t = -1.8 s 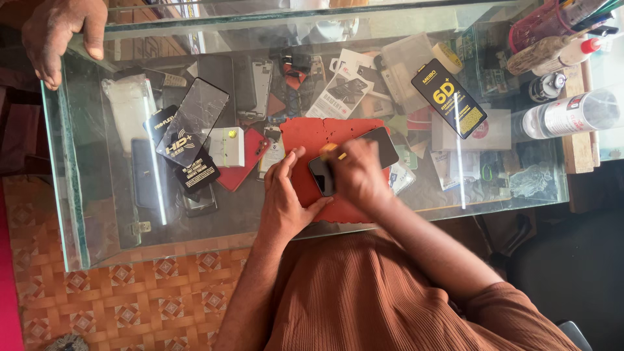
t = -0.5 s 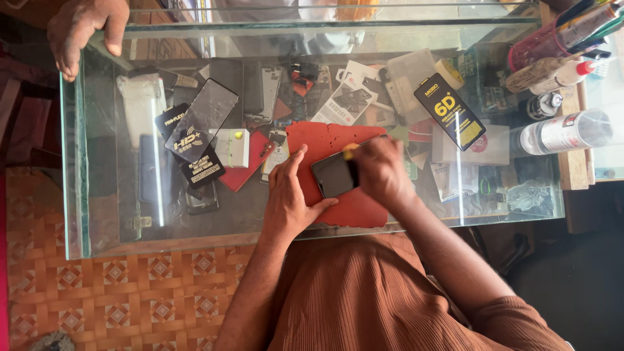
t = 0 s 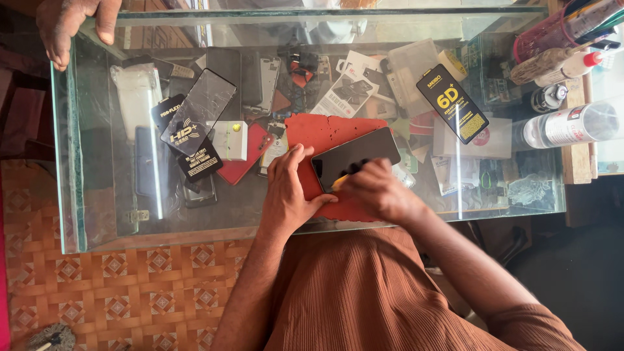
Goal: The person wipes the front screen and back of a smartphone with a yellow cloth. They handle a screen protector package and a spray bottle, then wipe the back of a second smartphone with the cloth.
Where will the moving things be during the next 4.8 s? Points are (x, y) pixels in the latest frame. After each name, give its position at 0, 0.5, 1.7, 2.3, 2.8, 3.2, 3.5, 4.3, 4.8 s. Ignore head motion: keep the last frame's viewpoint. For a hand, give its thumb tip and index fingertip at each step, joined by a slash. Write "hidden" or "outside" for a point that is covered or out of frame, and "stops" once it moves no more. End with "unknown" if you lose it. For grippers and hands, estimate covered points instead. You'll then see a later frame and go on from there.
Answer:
yellow cloth: (340, 181) (327, 174) (348, 173) (343, 175) (358, 160) (359, 171) (390, 158) (352, 166) (385, 140)
left hand: (336, 199)/(300, 147) (328, 194)/(301, 145) (330, 193)/(308, 154) (330, 192)/(309, 153) (331, 192)/(305, 152) (323, 192)/(307, 155) (310, 193)/(304, 154) (308, 196)/(305, 155) (334, 192)/(308, 152)
right hand: (363, 190)/(349, 185) (342, 188)/(329, 177) (356, 177)/(355, 169) (347, 186)/(345, 169) (365, 179)/(357, 168) (369, 181)/(361, 173) (387, 169)/(385, 162) (359, 172)/(359, 170) (368, 150)/(370, 149)

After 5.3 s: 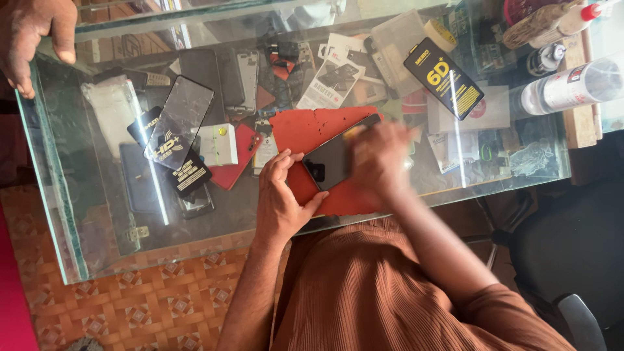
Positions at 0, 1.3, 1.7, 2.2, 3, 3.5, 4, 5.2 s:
yellow cloth: (353, 134) (351, 130) (339, 162) (350, 142) (361, 139) (329, 173) (310, 170) (318, 176)
right hand: (344, 147)/(342, 142) (351, 138)/(347, 131) (350, 162)/(333, 154) (360, 151)/(346, 137) (361, 161)/(345, 153) (337, 176)/(334, 171) (325, 172)/(323, 168) (326, 179)/(329, 177)

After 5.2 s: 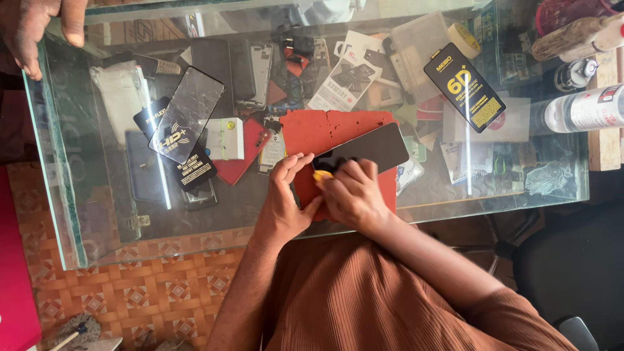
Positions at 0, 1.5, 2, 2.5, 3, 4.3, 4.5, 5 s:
yellow cloth: (322, 176) (366, 142) (374, 152) (336, 173) (318, 168) (332, 157) (364, 137) (318, 158)
right hand: (330, 181)/(333, 179) (361, 153)/(361, 152) (371, 153)/(373, 166) (341, 175)/(347, 177) (331, 177)/(328, 177) (343, 172)/(334, 168) (354, 146)/(354, 143) (334, 178)/(330, 170)

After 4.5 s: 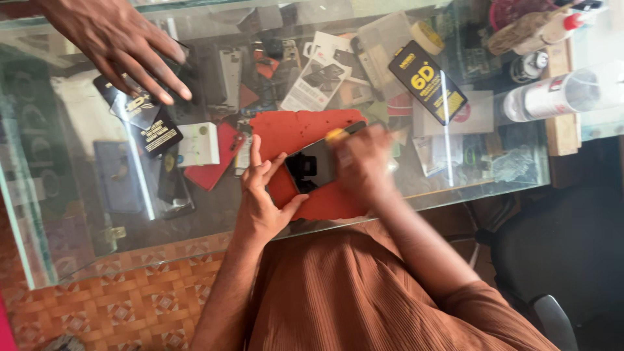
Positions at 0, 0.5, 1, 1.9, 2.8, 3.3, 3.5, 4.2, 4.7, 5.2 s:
yellow cloth: (335, 137) (292, 161) (296, 170) (300, 161) (328, 133) (329, 142) (303, 185) (367, 135) (356, 136) (323, 151)
left hand: (306, 196)/(270, 164) (304, 191)/(271, 159) (304, 191)/(268, 159) (305, 193)/(266, 160) (307, 196)/(266, 160) (310, 201)/(266, 161) (307, 199)/(265, 161) (285, 193)/(267, 158) stops
right hand: (327, 147)/(326, 145) (310, 180)/(305, 172) (305, 171)/(304, 165) (308, 173)/(301, 169) (332, 143)/(334, 143) (330, 156)/(327, 153) (310, 191)/(306, 185) (361, 136)/(364, 140) (351, 144)/(354, 146) (325, 163)/(324, 155)

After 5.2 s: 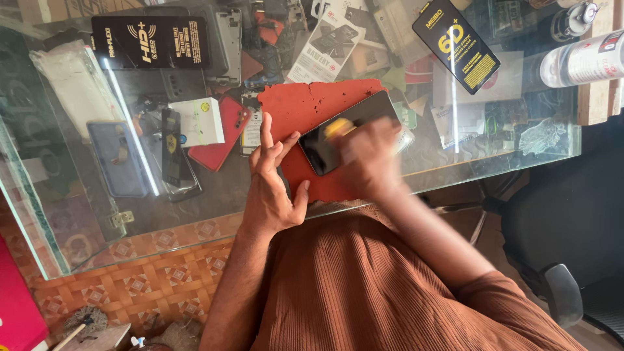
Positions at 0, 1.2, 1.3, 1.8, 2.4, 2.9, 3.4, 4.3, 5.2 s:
yellow cloth: (338, 128) (345, 111) (376, 101) (389, 95) (387, 105) (468, 128) stops
black smartphone: (349, 134) (347, 137) (347, 140) (349, 139) (350, 138) (355, 147) (347, 152) (347, 152) (343, 141)
black and yellow 6D+ screen protector backing: (456, 46) (456, 46) (456, 46) (456, 46) (456, 46) (468, 52) (470, 54) (382, 124) (439, 94)
left hand: (301, 179)/(281, 141) (299, 183)/(281, 145) (299, 184)/(281, 146) (300, 183)/(280, 145) (321, 184)/(280, 145) (323, 180)/(286, 144) (320, 174)/(276, 151) (376, 232)/(360, 174) (307, 188)/(278, 150)
right hand: (341, 142)/(340, 134) (351, 128)/(352, 123) (370, 104)/(374, 108) (391, 101)/(396, 104) (388, 111)/(390, 115) (483, 81)/(502, 59) (457, 75)/(495, 19) (390, 100)/(386, 82) (435, 80)/(446, 53)

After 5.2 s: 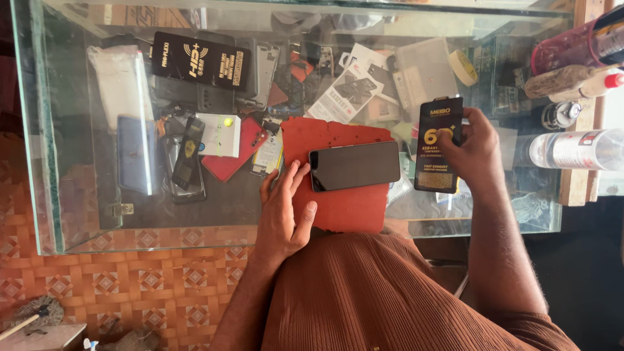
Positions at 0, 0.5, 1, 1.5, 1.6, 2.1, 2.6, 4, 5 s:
black smartphone: (355, 166) (388, 162) (355, 166) stops
black and yellow 6D+ screen protector backing: (439, 145) (334, 169) (413, 155) (346, 168) (340, 171) (404, 159) (357, 227) (214, 182) (229, 188)
clear glass screen protector: hidden hidden hidden hidden hidden hidden hidden (385, 142) (361, 166)
left hand: (314, 203)/(295, 164) (311, 203)/(297, 167) (311, 204)/(298, 167) (316, 204)/(301, 167) (315, 204)/(301, 166) (313, 204)/(301, 167) (308, 217)/(311, 209) (164, 188)/(156, 187) (326, 195)/(306, 143)
right hand: (437, 134)/(448, 114) (335, 158)/(343, 136) (411, 147)/(429, 121) (349, 158)/(354, 138) (341, 160)/(346, 139) (402, 151)/(416, 128) (350, 224)/(348, 189) (408, 173)/(425, 121) (386, 188)/(401, 130)

